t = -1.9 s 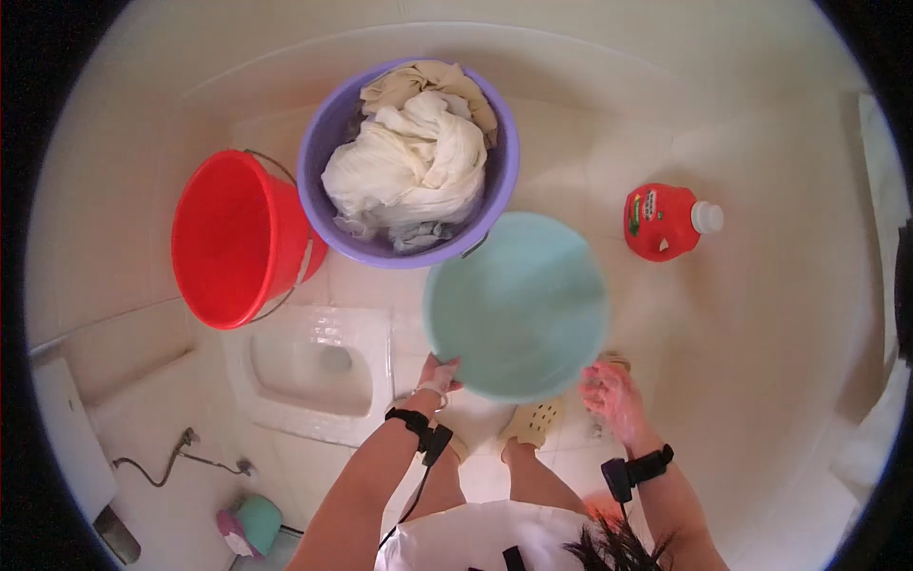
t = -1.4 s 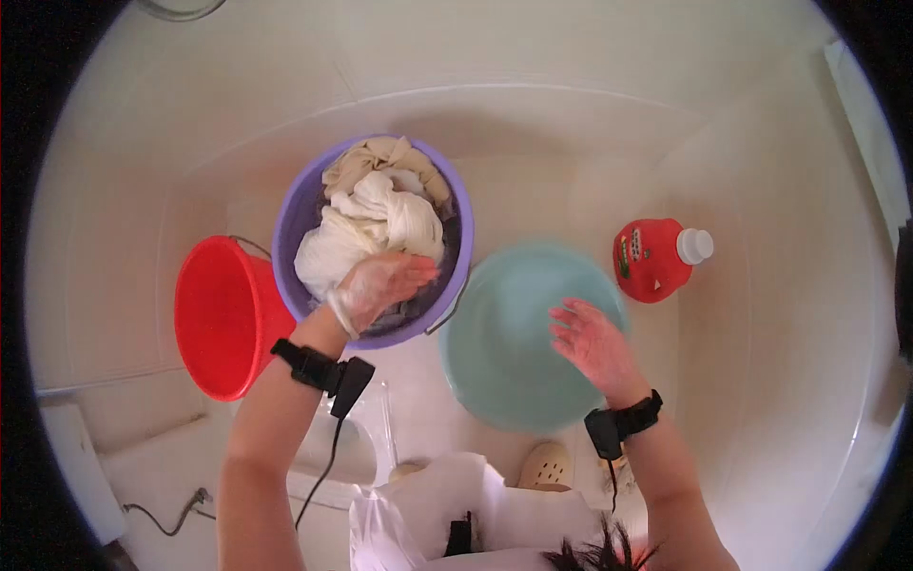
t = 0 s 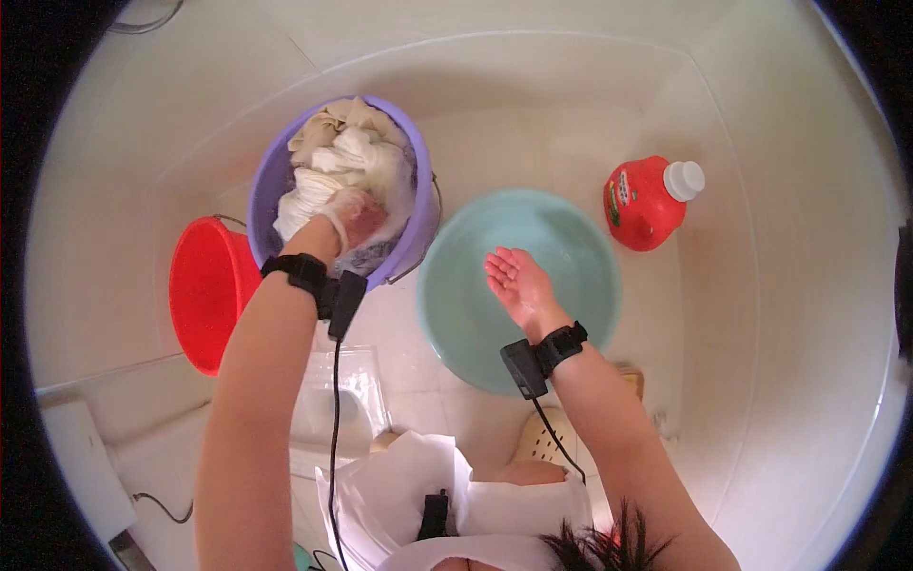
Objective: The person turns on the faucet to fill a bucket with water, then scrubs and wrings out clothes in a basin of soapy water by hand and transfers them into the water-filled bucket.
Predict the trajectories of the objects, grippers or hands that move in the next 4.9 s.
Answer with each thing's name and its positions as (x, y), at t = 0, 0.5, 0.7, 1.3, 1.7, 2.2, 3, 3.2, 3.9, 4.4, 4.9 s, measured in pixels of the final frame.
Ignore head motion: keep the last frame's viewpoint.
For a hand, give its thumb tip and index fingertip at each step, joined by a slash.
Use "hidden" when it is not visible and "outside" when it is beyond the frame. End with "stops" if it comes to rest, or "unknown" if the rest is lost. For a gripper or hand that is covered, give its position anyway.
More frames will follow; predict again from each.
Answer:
left hand: (372, 190)/(383, 191) (521, 250)/(522, 251) (525, 255)/(507, 253) (381, 220)/(374, 218) (352, 252)/(346, 248) (353, 253)/(355, 246) (367, 205)/(384, 200) (347, 184)/(371, 180) (380, 206)/(388, 207) (497, 238)/(502, 256) (347, 234)/(344, 231)
right hand: (516, 244)/(499, 247) (505, 241)/(485, 241) (516, 240)/(499, 238) (455, 208)/(442, 215) (358, 220)/(369, 224) (332, 273)/(301, 239) (359, 211)/(357, 201) (483, 154)/(472, 151) (546, 204)/(532, 201) (472, 242)/(458, 243) (615, 285)/(628, 275)

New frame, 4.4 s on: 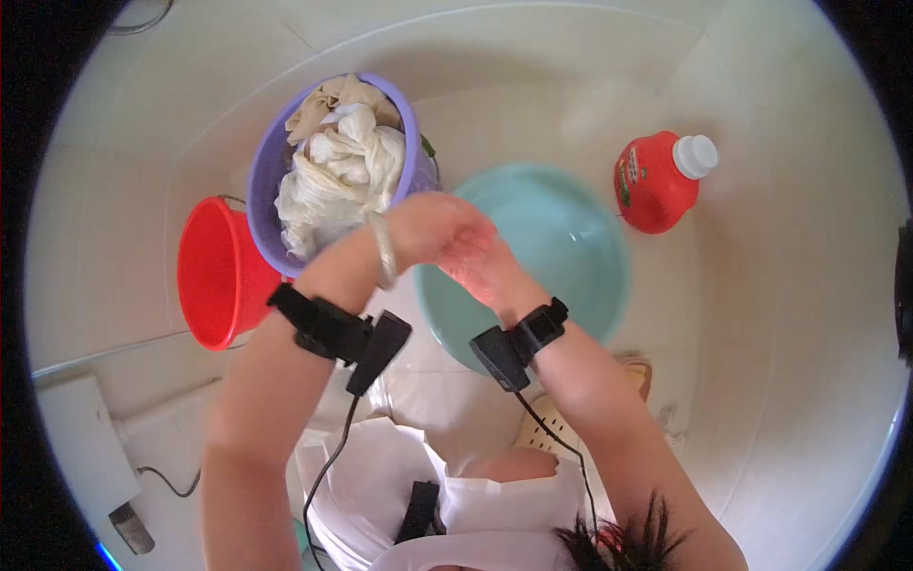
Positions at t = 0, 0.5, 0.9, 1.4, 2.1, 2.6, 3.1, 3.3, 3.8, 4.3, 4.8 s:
teal plastic basin: (525, 268) (523, 274) (516, 282) (540, 304) (574, 267) stops
purple plastic bucket: (340, 177) (340, 177) (338, 177) (341, 179) (349, 219) (367, 319) (377, 363) stops
red plastic bucket: (222, 273) (222, 273) (222, 273) (222, 273) (222, 273) (222, 273) (222, 273) (209, 237) (246, 231) (328, 153) (329, 152)
left hand: (481, 208)/(488, 229) (330, 207)/(330, 205) (327, 254)/(327, 237) (333, 277)/(336, 255) (338, 323)/(336, 310) (378, 431)/(374, 421) (344, 432)/(348, 429) (196, 291)/(184, 272) (273, 255)/(274, 239) (369, 200)/(372, 170) unknown
right hand: (460, 216)/(446, 217) (622, 270)/(637, 260) (601, 316)/(610, 308) (621, 372)/(633, 349) (620, 364)/(620, 359) (425, 364)/(421, 402) (446, 367)/(473, 328) (445, 388)/(472, 344) (573, 493)/(602, 458) (611, 516)/(642, 487) outside/(758, 538)

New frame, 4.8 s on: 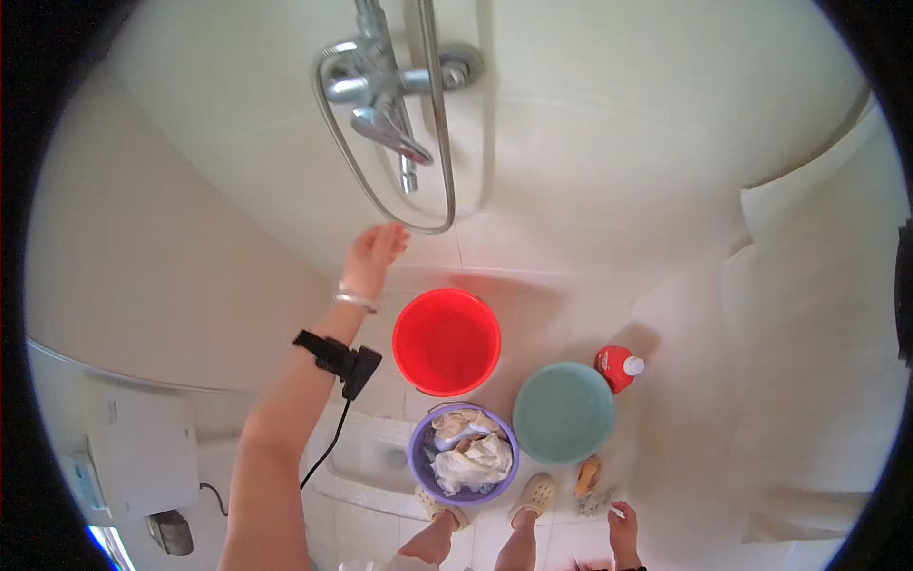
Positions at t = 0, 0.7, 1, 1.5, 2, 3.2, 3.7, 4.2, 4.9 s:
left hand: (391, 223)/(402, 227) (407, 121)/(410, 151) (407, 156)/(402, 169) (404, 459)/(403, 454) (456, 481)/(450, 455) (448, 454)/(448, 450) (472, 445)/(465, 418) (464, 435)/(455, 431) (477, 432)/(467, 412)
right hand: (611, 513)/(617, 502) (639, 569)/(643, 561) (651, 552)/(658, 541) (579, 482)/(569, 475) (498, 472)/(505, 454) (469, 476)/(466, 468) (473, 480)/(470, 460) (484, 476)/(475, 456) (484, 470)/(479, 456)

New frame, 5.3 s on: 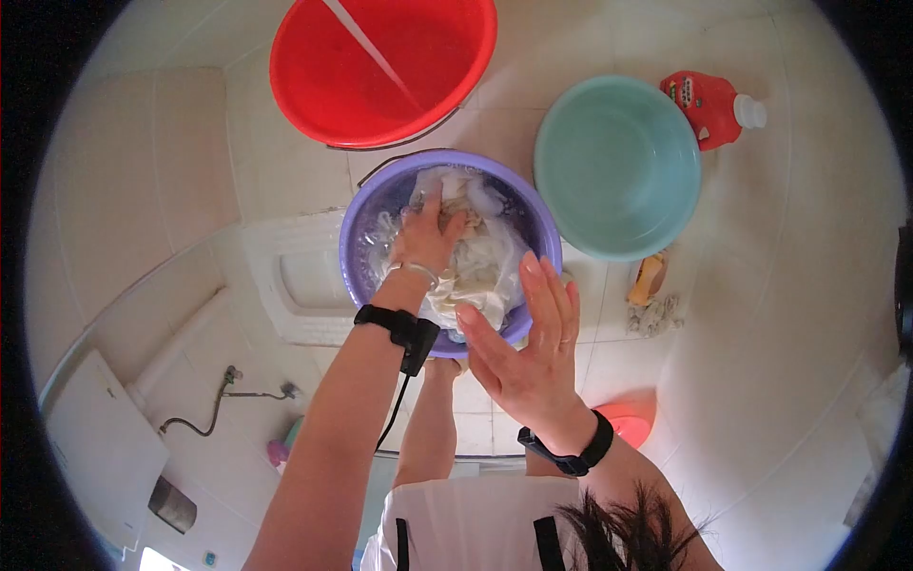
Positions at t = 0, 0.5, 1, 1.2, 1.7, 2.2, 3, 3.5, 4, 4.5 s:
beige garment: (456, 211) (424, 215) (424, 215) (424, 215) (424, 215) (424, 215) (423, 224) (447, 297) (433, 280) (455, 291)
left hand: (462, 213)/(436, 182) (423, 297)/(423, 251) (418, 393)/(420, 351) (418, 397)/(423, 355) (421, 394)/(427, 359) (413, 286)/(433, 292) (416, 224)/(422, 221) (422, 269)/(442, 261) (447, 264)/(439, 250) (463, 274)/(449, 281)
right hand: (476, 335)/(456, 304) (459, 325)/(438, 300) (426, 363)/(395, 340) (432, 368)/(396, 350) (438, 374)/(401, 352) (441, 359)/(416, 322) (509, 236)/(490, 228) (487, 239)/(466, 230) (426, 334)/(410, 275) (428, 337)/(438, 307)

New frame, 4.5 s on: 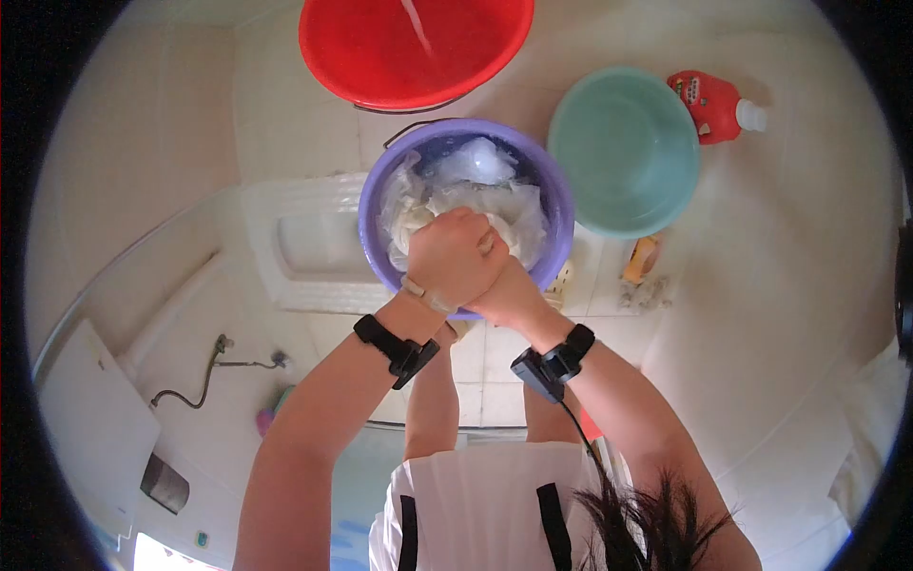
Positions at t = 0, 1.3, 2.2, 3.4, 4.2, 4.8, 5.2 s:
beige garment: (485, 248) (443, 169) (445, 270) (448, 272) (419, 39) stops
white garment: (478, 211) (478, 211) (478, 211) (478, 211) (469, 222) (481, 207) (463, 192)
left hand: (496, 232)/(481, 238) (454, 190)/(449, 181) (433, 283)/(450, 260) (437, 213)/(443, 203) (472, 246)/(460, 208) (449, 253)/(447, 226) (437, 234)/(431, 222)
right hand: (452, 293)/(461, 266) (500, 243)/(499, 229) (495, 200)/(468, 194) (429, 301)/(439, 257) (484, 272)/(493, 234) (492, 278)/(487, 260) (494, 233)/(495, 214)

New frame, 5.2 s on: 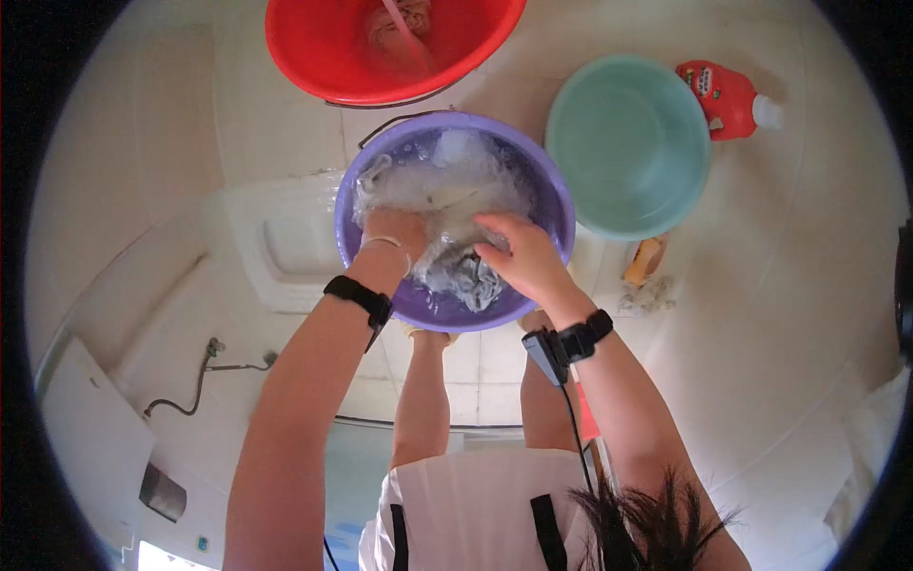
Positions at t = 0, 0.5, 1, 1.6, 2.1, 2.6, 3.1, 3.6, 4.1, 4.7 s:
white garment: (445, 200) (441, 222) stops
gray garment: (465, 277) (455, 275) (461, 285) (471, 291) (466, 256) (475, 259) (486, 288) (517, 272) (504, 239) (501, 293)
left hand: (422, 241)/(416, 226) (434, 271)/(448, 250) (445, 301)/(448, 284) (443, 247)/(430, 241) (445, 258)/(441, 249) (430, 260)/(429, 251) (495, 305)/(486, 277) (513, 252)/(490, 249) (488, 233)/(487, 213) (478, 295)/(484, 263)
right hand: (483, 244)/(485, 221) (482, 291)/(474, 263) (513, 261)/(505, 253) (502, 257)/(479, 262) (483, 249)/(488, 224) (487, 254)/(490, 249) (520, 239)/(489, 243) (535, 238)/(510, 239) (515, 225)/(507, 211) (554, 234)/(507, 233)

